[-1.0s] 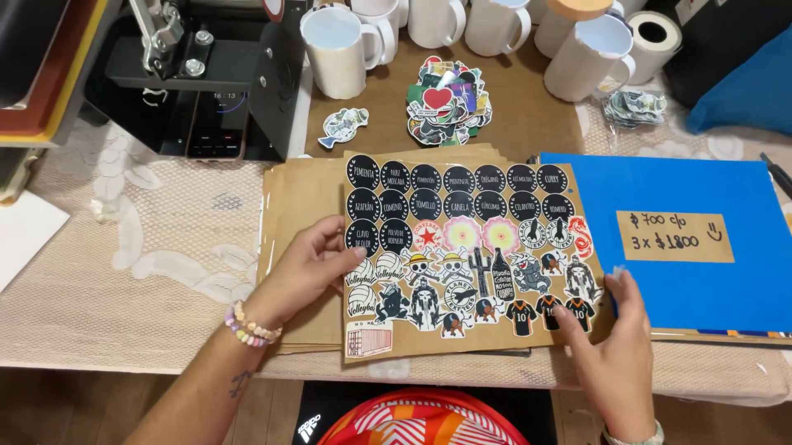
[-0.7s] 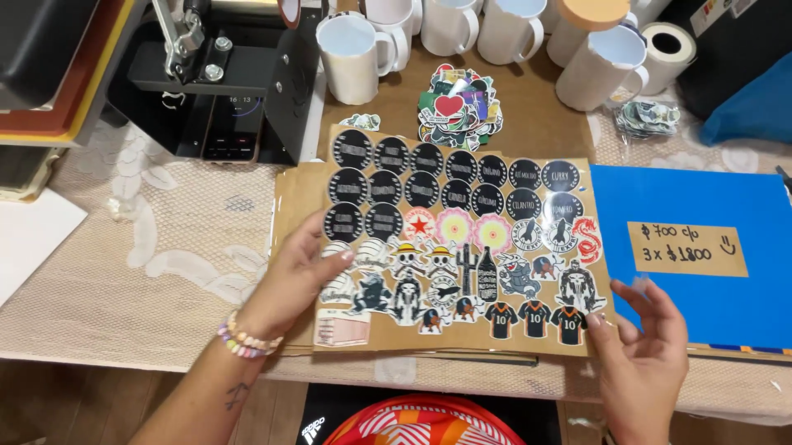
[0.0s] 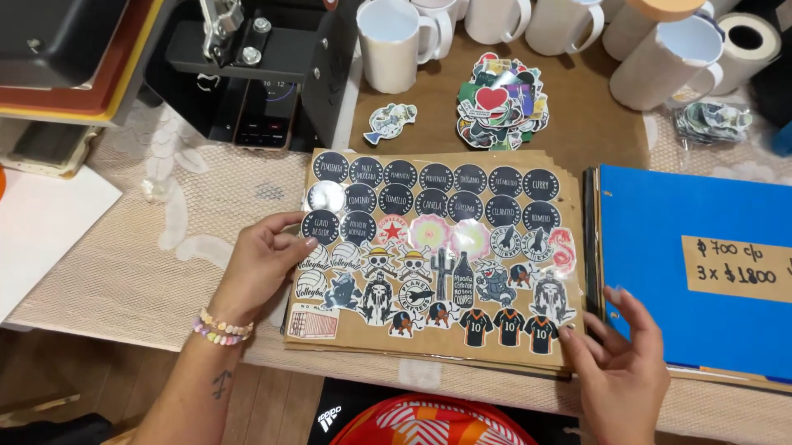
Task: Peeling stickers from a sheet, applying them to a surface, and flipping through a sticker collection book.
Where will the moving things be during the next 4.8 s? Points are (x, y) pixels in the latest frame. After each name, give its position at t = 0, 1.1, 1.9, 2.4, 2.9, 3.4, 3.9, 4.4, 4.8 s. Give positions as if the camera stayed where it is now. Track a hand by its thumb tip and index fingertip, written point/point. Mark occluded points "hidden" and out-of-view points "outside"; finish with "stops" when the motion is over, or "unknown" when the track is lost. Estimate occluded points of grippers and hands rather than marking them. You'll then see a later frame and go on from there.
left hand: (315, 244)/(310, 217) (445, 296)/(444, 225) (462, 248)/(472, 239) (485, 299)/(498, 239) (486, 318)/(486, 234) (464, 247)/(479, 238) (180, 182)/(179, 181) (148, 190)/(144, 180) (170, 190)/(159, 177)
right hand: (568, 334)/(622, 294) (466, 302)/(490, 221) (576, 231)/(466, 235) (492, 259)/(471, 250) (501, 248)/(481, 243) (535, 245)/(468, 238) (514, 240)/(481, 235) (499, 257)/(478, 250) (500, 264)/(483, 257)

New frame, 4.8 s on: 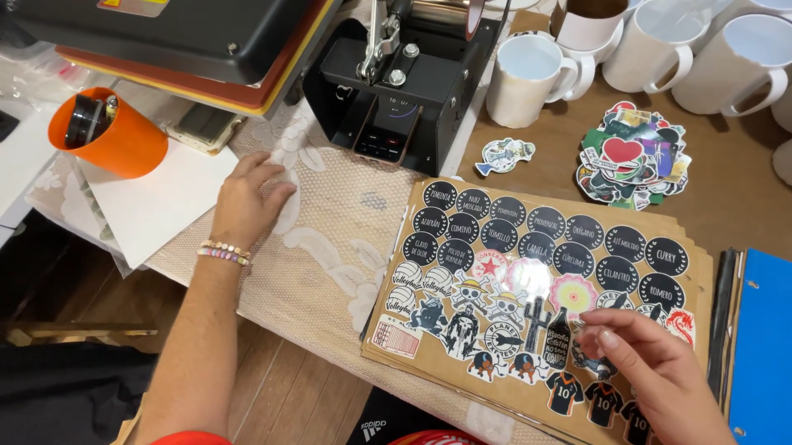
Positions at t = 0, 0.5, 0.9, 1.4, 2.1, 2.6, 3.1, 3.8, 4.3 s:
blue binder cover with price label: (765, 356) (765, 356) (765, 356) (765, 356) outside outside (581, 356) (518, 298) (514, 303)
left hand: (289, 183)/(282, 170) (284, 172)/(278, 159) (272, 167)/(271, 161) (279, 171)/(269, 194) (505, 387)/(531, 325) (512, 394)/(533, 337) (407, 208)/(445, 233) (430, 248)/(420, 193) (418, 283)/(412, 233)
right hand: (604, 333)/(582, 319) (594, 335)/(575, 320) (593, 334)/(574, 318) (591, 333)/(574, 317) outside outside (404, 421)/(410, 400) outside outside

